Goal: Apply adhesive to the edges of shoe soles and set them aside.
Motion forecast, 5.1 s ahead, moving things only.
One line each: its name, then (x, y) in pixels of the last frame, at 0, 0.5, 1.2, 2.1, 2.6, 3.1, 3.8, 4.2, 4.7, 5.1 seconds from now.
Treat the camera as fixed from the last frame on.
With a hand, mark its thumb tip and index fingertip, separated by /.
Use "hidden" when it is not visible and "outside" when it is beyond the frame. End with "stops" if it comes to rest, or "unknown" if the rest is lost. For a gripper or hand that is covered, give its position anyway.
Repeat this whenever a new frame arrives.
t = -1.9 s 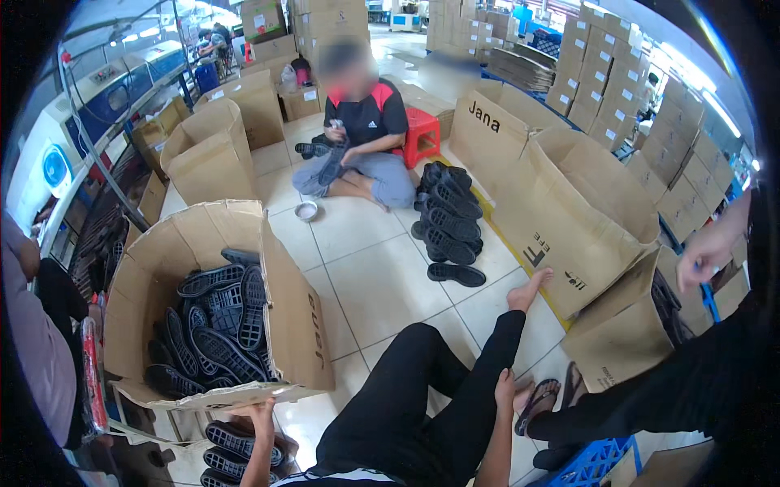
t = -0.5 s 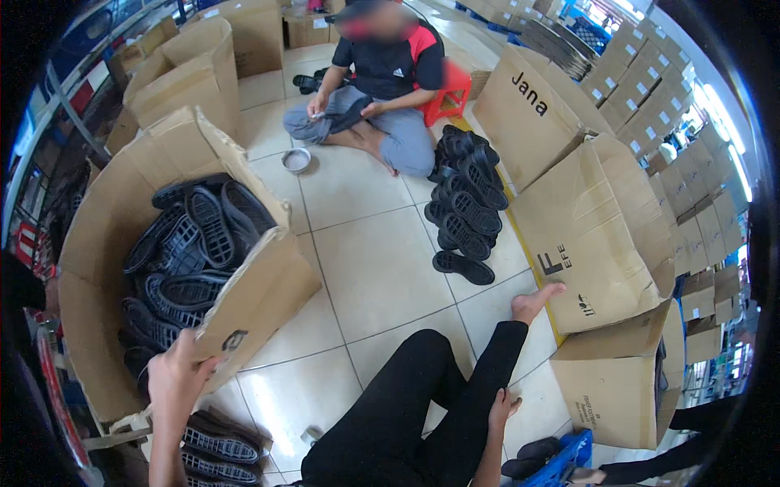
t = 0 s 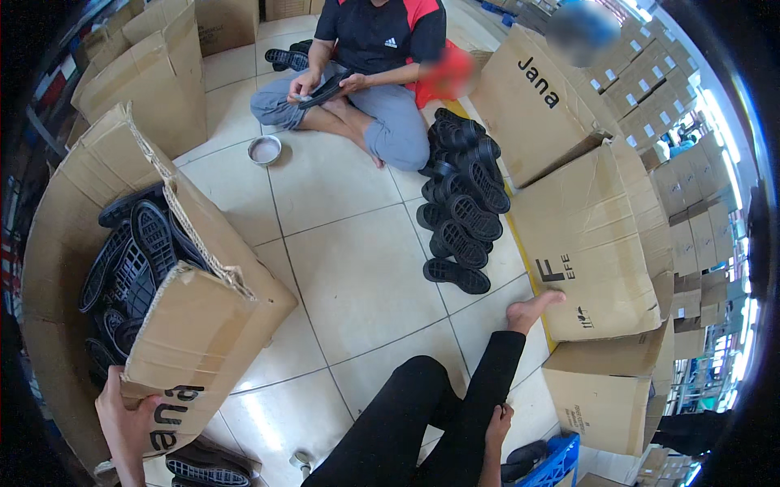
large Jana cardboard box of soles: (152, 286) (143, 286) (120, 328) (124, 428) (181, 413) (188, 404) (161, 390) (203, 447) outside outside
left hand: (156, 401)/(129, 378) (169, 357)/(161, 316) (171, 351)/(158, 320) outside/(213, 471) outside outside (32, 236)/(29, 225) unknown
right hand: (498, 407)/(503, 404) (499, 404)/(506, 402) (482, 384)/(495, 377) (260, 469)/(260, 473) outside outside outside outside outside outside/(317, 486)

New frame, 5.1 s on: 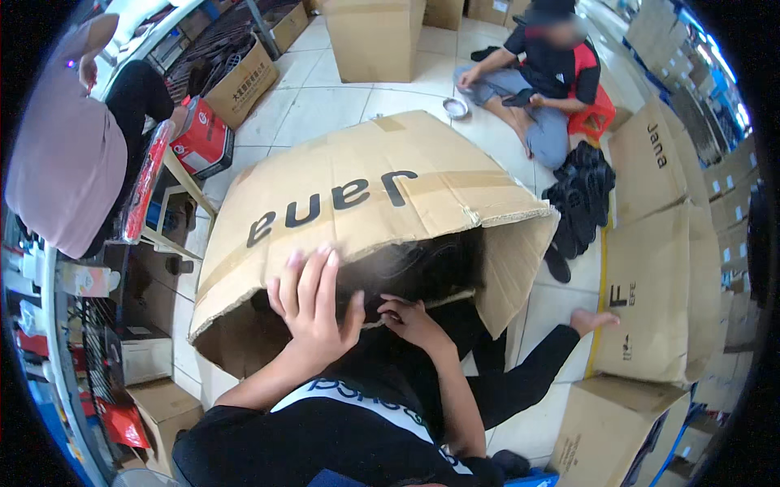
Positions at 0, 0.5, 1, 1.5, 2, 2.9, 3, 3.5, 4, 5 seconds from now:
large Jana cardboard box of soles: (372, 237) (357, 240) (360, 253) (337, 229) (339, 217) (353, 219) (362, 219) (372, 221) (381, 230) (389, 215)
left hand: (345, 287)/(336, 259) (356, 292)/(356, 276) (349, 240)/(329, 225) (357, 218)/(352, 197) (343, 188)/(327, 167) (265, 136)/(270, 141) (267, 165)/(270, 156) (311, 209)/(292, 189) unknown
right hand: (387, 315)/(387, 310) (431, 187)/(434, 156) (453, 219)/(435, 182) (437, 243)/(412, 200) (400, 199)/(391, 167) (403, 199)/(397, 184) (416, 220)/(406, 204) (464, 225)/(456, 204) (456, 241)/(447, 216) (446, 270)/(445, 251)

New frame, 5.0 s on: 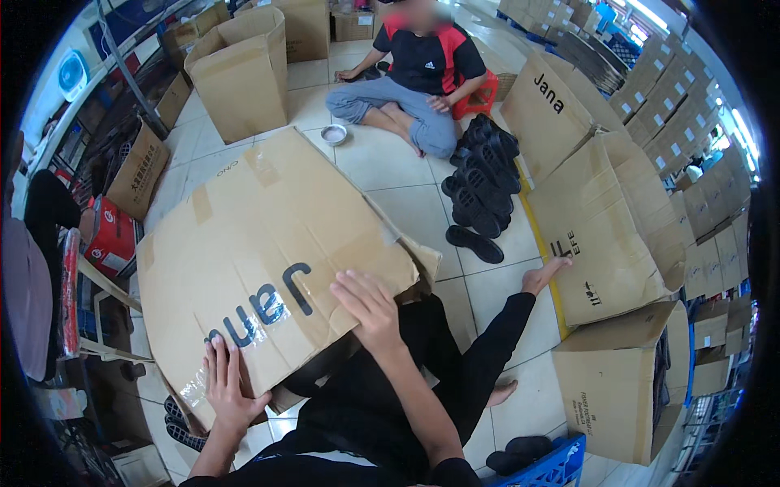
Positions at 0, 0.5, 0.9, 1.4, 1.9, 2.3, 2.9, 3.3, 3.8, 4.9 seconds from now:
large Jana cardboard box of soles: (274, 268) (264, 251) (253, 247) (251, 237) (251, 237) (253, 240) (248, 247) (249, 246) (255, 244) (255, 220)
left hand: (270, 386)/(230, 348) (243, 357)/(211, 322) (233, 339)/(203, 303) (231, 314)/(205, 281) (240, 322)/(218, 285) (227, 335)/(210, 295) (245, 327)/(243, 298) (270, 322)/(264, 288) (206, 338)/(208, 301) (200, 290)/(201, 264)
right hand: (349, 303)/(337, 285) (319, 296)/(306, 271) (310, 280)/(294, 255) (314, 256)/(289, 230) (327, 255)/(301, 231) (323, 266)/(303, 244) (378, 278)/(390, 258) (369, 286)/(382, 267) (330, 261)/(321, 232) (312, 211)/(303, 188)

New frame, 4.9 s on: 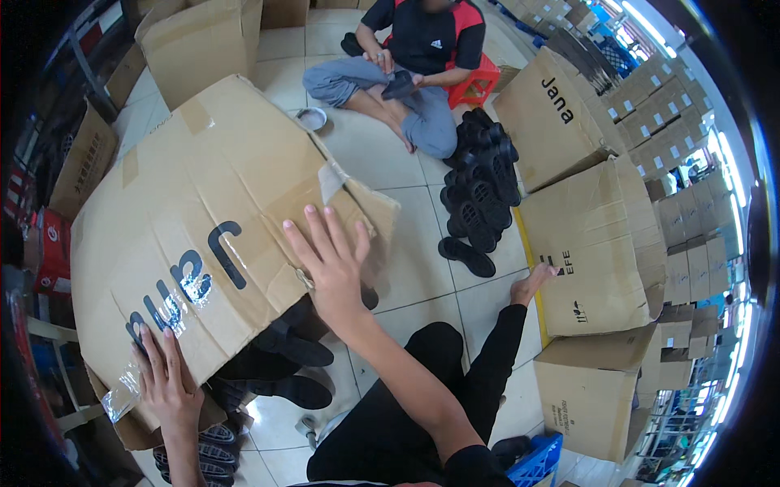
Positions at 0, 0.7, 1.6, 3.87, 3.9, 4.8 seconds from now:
large Jana cardboard box of soles: (219, 243) (194, 226) (198, 249) (224, 261) stops
left hand: (169, 362)/(163, 332) (143, 309)/(142, 272) (161, 344)/(156, 309) (291, 307)/(291, 272) (290, 309)/(289, 276) (289, 320)/(281, 298)
right hand: (306, 255)/(292, 224) (284, 207)/(265, 181) (467, 367)/(469, 361) (455, 452)/(454, 443) (447, 457)/(443, 448) (541, 293)/(552, 292)

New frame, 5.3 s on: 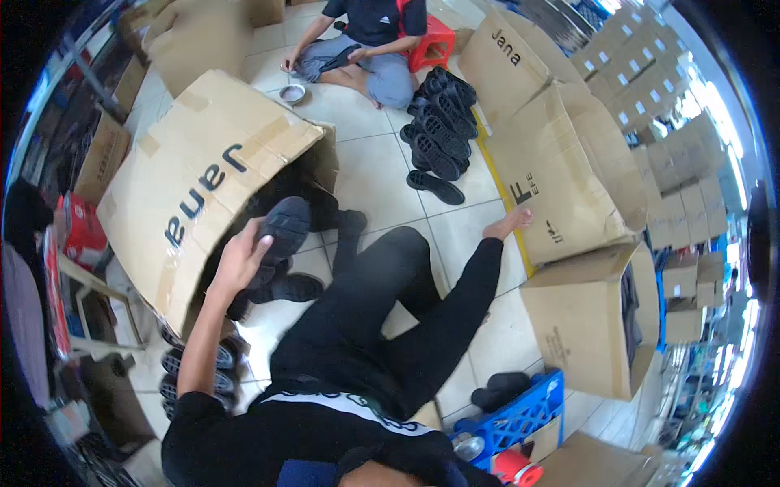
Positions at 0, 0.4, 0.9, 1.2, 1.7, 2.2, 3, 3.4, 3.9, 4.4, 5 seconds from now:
black rubber shoe sole: (278, 240) (234, 204) (239, 208) (235, 199) (221, 185) (223, 189) (356, 271) (397, 340) (369, 327) (378, 335) (389, 335)
metal clip applicator with white swab: (503, 422) (503, 422) (503, 422) (503, 422) (503, 422) (503, 422) (496, 431) (441, 429) (423, 333) (465, 333) (478, 294)
left hand: (266, 239)/(261, 224) (213, 168)/(224, 167) (223, 175)/(226, 172) (221, 173)/(232, 172) (218, 158)/(232, 153) (222, 163)/(232, 156) (367, 237)/(372, 255) (388, 347)/(404, 324) (381, 314)/(386, 306) (373, 347)/(389, 324) (395, 321)/(399, 342)
right hand: (519, 203)/(519, 200) (522, 210)/(526, 209) (520, 214)/(528, 215) (520, 216)/(525, 215) (388, 360)/(381, 362) (414, 390)/(407, 388) (487, 431)/(485, 435) (434, 431)/(432, 426) (423, 331)/(416, 321) (462, 338)/(458, 325) (479, 303)/(473, 289)

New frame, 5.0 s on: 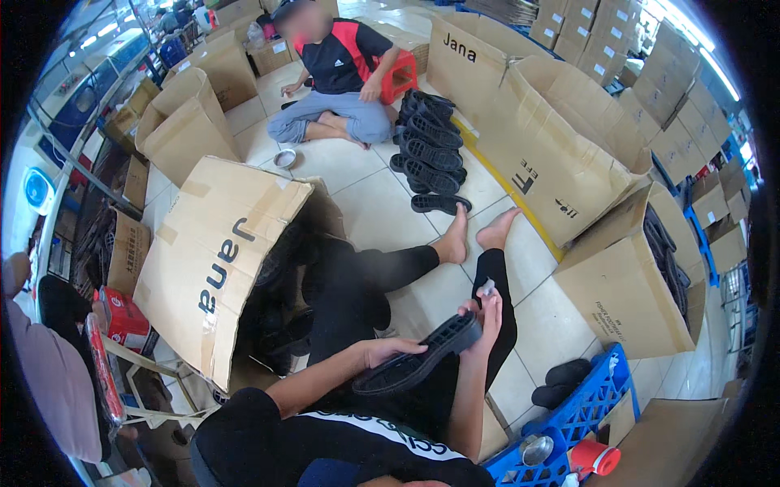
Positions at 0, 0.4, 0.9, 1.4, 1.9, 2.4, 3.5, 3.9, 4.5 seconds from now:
black rubber shoe sole: (418, 354) (432, 327) (440, 262) (404, 321) (395, 308) (393, 310) (401, 311) (425, 320) (424, 316)
metal clip applicator with white swab: (486, 291) (508, 305) (496, 264) (508, 429) (538, 456) (535, 450) (555, 474) (539, 376) (464, 274)
left hand: (421, 340)/(432, 360) (371, 297)/(407, 305) (415, 249)/(449, 245) (409, 298)/(418, 318) (399, 291)/(409, 302) (397, 295)/(404, 304) (400, 288)/(413, 304) (405, 293)/(440, 317) (397, 302)/(441, 318)
right hand: (497, 301)/(489, 289) (520, 306)/(510, 295) (508, 277)/(503, 264) (509, 437)/(505, 431) (540, 461)/(538, 463) (538, 454)/(537, 455) (552, 470)/(551, 471) (542, 389)/(537, 386) (482, 279)/(472, 279)

